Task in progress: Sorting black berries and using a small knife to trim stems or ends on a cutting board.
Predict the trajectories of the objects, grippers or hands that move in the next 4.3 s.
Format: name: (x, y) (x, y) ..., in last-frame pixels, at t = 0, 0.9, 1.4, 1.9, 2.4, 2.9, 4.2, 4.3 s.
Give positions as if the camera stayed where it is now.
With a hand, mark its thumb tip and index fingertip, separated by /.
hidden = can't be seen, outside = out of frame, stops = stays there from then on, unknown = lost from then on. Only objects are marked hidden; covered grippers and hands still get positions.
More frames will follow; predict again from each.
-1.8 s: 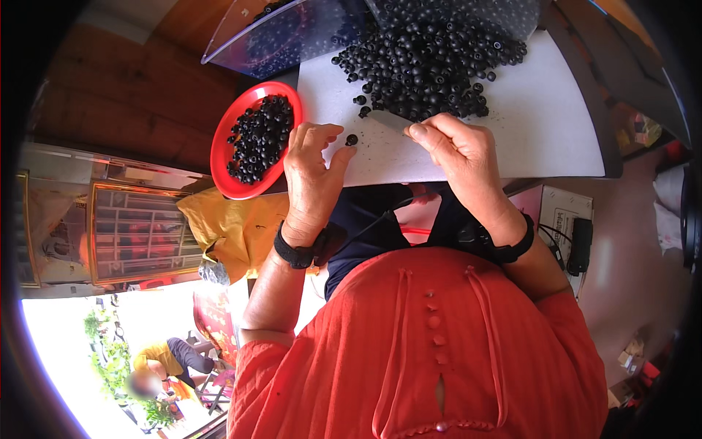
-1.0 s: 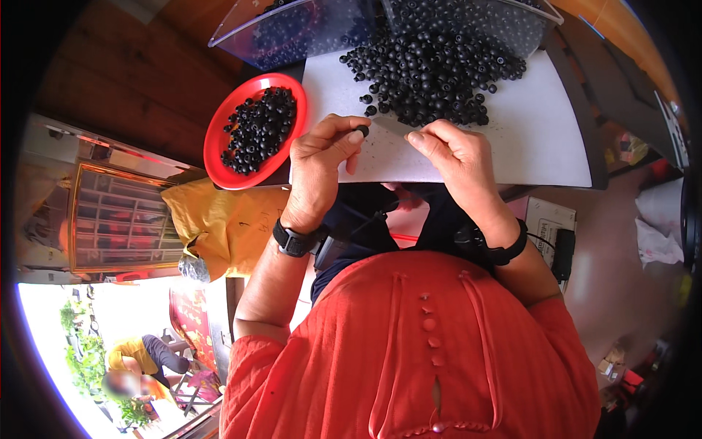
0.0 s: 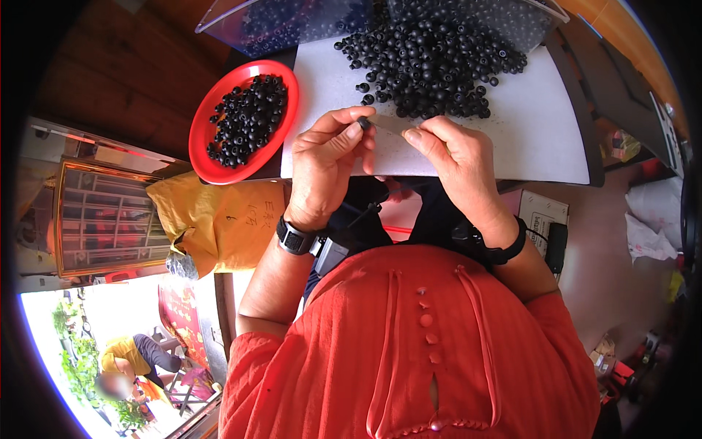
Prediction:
small knife: (396, 126) (392, 138) (405, 129) (420, 109) (412, 117) (393, 126) stops
black berry: (367, 100) (367, 100) (367, 100) (367, 100) (349, 113) (355, 119) (361, 129) (362, 128)
left hand: (355, 124)/(370, 109) (357, 129)/(373, 115) (280, 120)/(286, 102) (365, 112)/(366, 96) (347, 121)/(346, 112) (349, 120)/(357, 110) (354, 130)/(370, 112) (354, 129)/(370, 113)
right hand: (410, 132)/(420, 142) (402, 141)/(421, 147) (418, 135)/(428, 143) (431, 119)/(432, 130) (425, 126)/(428, 134) (406, 131)/(419, 142) (402, 135)/(424, 150) (401, 136)/(423, 151)

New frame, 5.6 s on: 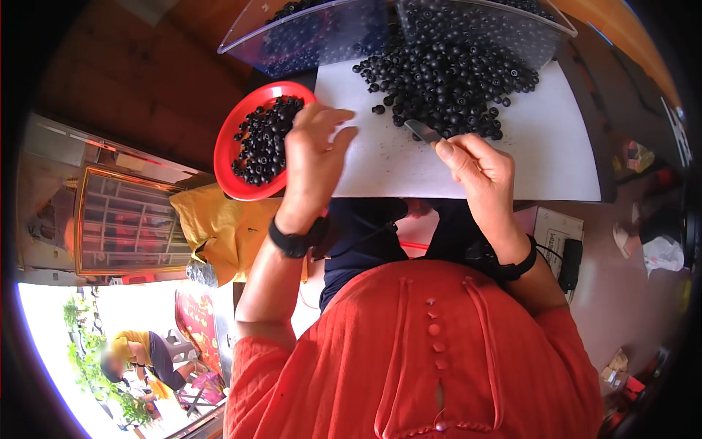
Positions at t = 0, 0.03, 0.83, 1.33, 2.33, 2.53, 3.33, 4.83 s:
small knife: (427, 134) (429, 131) (409, 145) (409, 146) (407, 151) (405, 153) (430, 133) (441, 145)
black berry: (378, 109) (378, 109) (371, 133) (381, 147) (378, 151) (376, 151) hidden hidden
left hand: (349, 132)/(349, 116) (361, 130)/(362, 115) (371, 139)/(377, 129) (378, 149)/(389, 134) (375, 153)/(387, 135) (374, 154)/(386, 141) (275, 133)/(277, 115) (392, 169)/(375, 138)
right hand: (439, 146)/(440, 154) (441, 144)/(441, 151) (423, 150)/(430, 160) (419, 153)/(433, 163) (417, 161)/(437, 171) (413, 161)/(435, 171) (442, 148)/(442, 150) (456, 141)/(456, 137)

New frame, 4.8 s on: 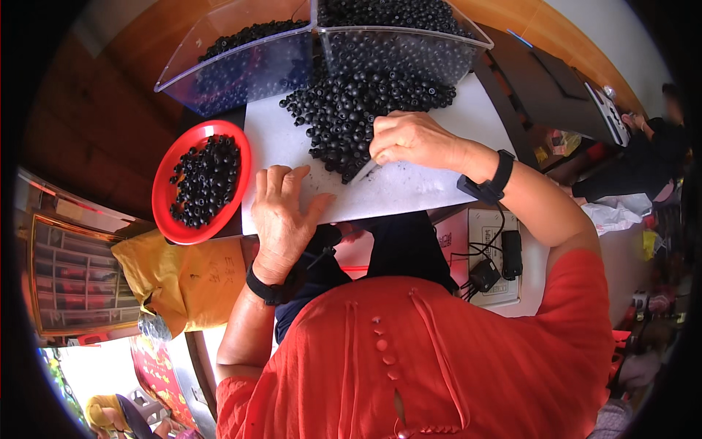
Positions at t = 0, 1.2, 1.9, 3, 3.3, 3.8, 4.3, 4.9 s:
small knife: (367, 168) (381, 162) (353, 172) (363, 162) (340, 176) stops
black berry: hidden (332, 177) (331, 178) (317, 189) (311, 180) (316, 181) stops
left hand: (324, 198)/(305, 169) (325, 184)/(328, 174) (326, 186)/(324, 178) (316, 195)/(315, 184) (306, 184)/(312, 174) (314, 186)/(323, 167) (317, 189)/(326, 167) unknown
right hand: (381, 162)/(381, 158) (395, 166)/(398, 165) (368, 170)/(379, 169) (374, 168)/(383, 165) (351, 178)/(362, 183) (351, 179)/(365, 184) stops

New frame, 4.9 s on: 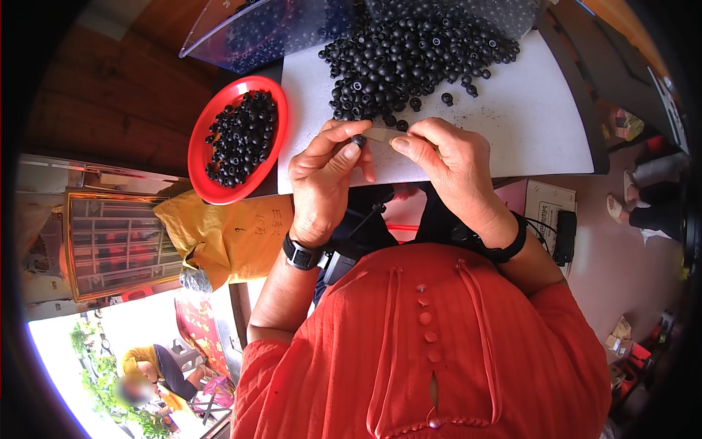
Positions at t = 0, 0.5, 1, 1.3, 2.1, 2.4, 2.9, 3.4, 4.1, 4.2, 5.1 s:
small knife: (386, 135) (386, 136) (384, 140) (386, 140) (420, 123) (444, 142) (472, 137) (423, 139) (385, 134) stops
black berry: (389, 121) (389, 121) (389, 121) (389, 121) (389, 121) (389, 121) (385, 130) (380, 140) (360, 141) stops
right hand: (395, 139)/(414, 145) (395, 141)/(414, 144) (393, 146)/(417, 147) (394, 147)/(415, 146) (438, 129)/(451, 127) (459, 142)/(469, 142) (487, 139)/(496, 139) (440, 142)/(451, 139) (398, 136)/(411, 139) (397, 137)/(410, 141) (394, 141)/(412, 146)

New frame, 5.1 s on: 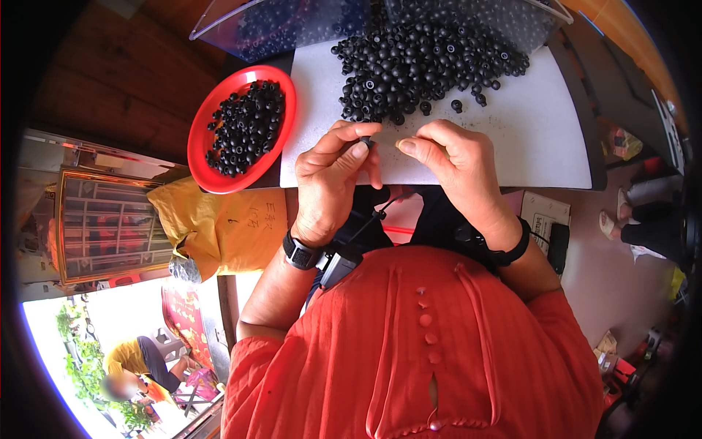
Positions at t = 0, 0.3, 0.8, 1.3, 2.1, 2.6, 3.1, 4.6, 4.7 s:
left hand: (364, 145)/(377, 125) (363, 145)/(376, 129) (363, 144)/(377, 126) (362, 145)/(375, 129) (363, 145)/(377, 129) (363, 144)/(377, 128) (362, 144)/(374, 129) (356, 150)/(357, 137) (355, 151)/(356, 138)

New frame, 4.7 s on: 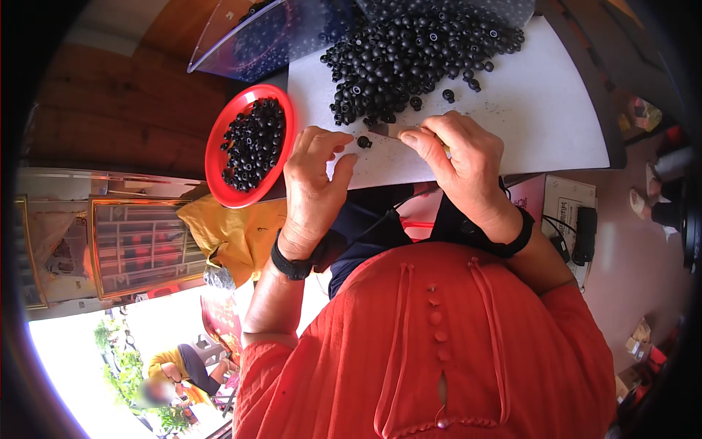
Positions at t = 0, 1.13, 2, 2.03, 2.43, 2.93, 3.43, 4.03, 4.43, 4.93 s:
small knife: (391, 132) (394, 131) (388, 134) (387, 134) (387, 138) (387, 138) (386, 138) (387, 146) (390, 144) (404, 124)
left hand: (354, 156)/(352, 144) (352, 145)/(351, 135) (357, 145)/(367, 126) (358, 145)/(368, 126) (359, 148)/(369, 127) (360, 148)/(368, 128) (360, 150)/(367, 129) (360, 149)/(370, 132) (369, 150)/(377, 134) (249, 145)/(247, 129)
right hand: (404, 133)/(428, 136) (406, 131)/(427, 135) (400, 137)/(420, 143) (400, 137)/(420, 143) (398, 139)/(420, 143) (399, 140)/(420, 146) (398, 142)/(421, 146) (398, 145)/(421, 145) (406, 143)/(422, 143) (420, 126)/(429, 127)

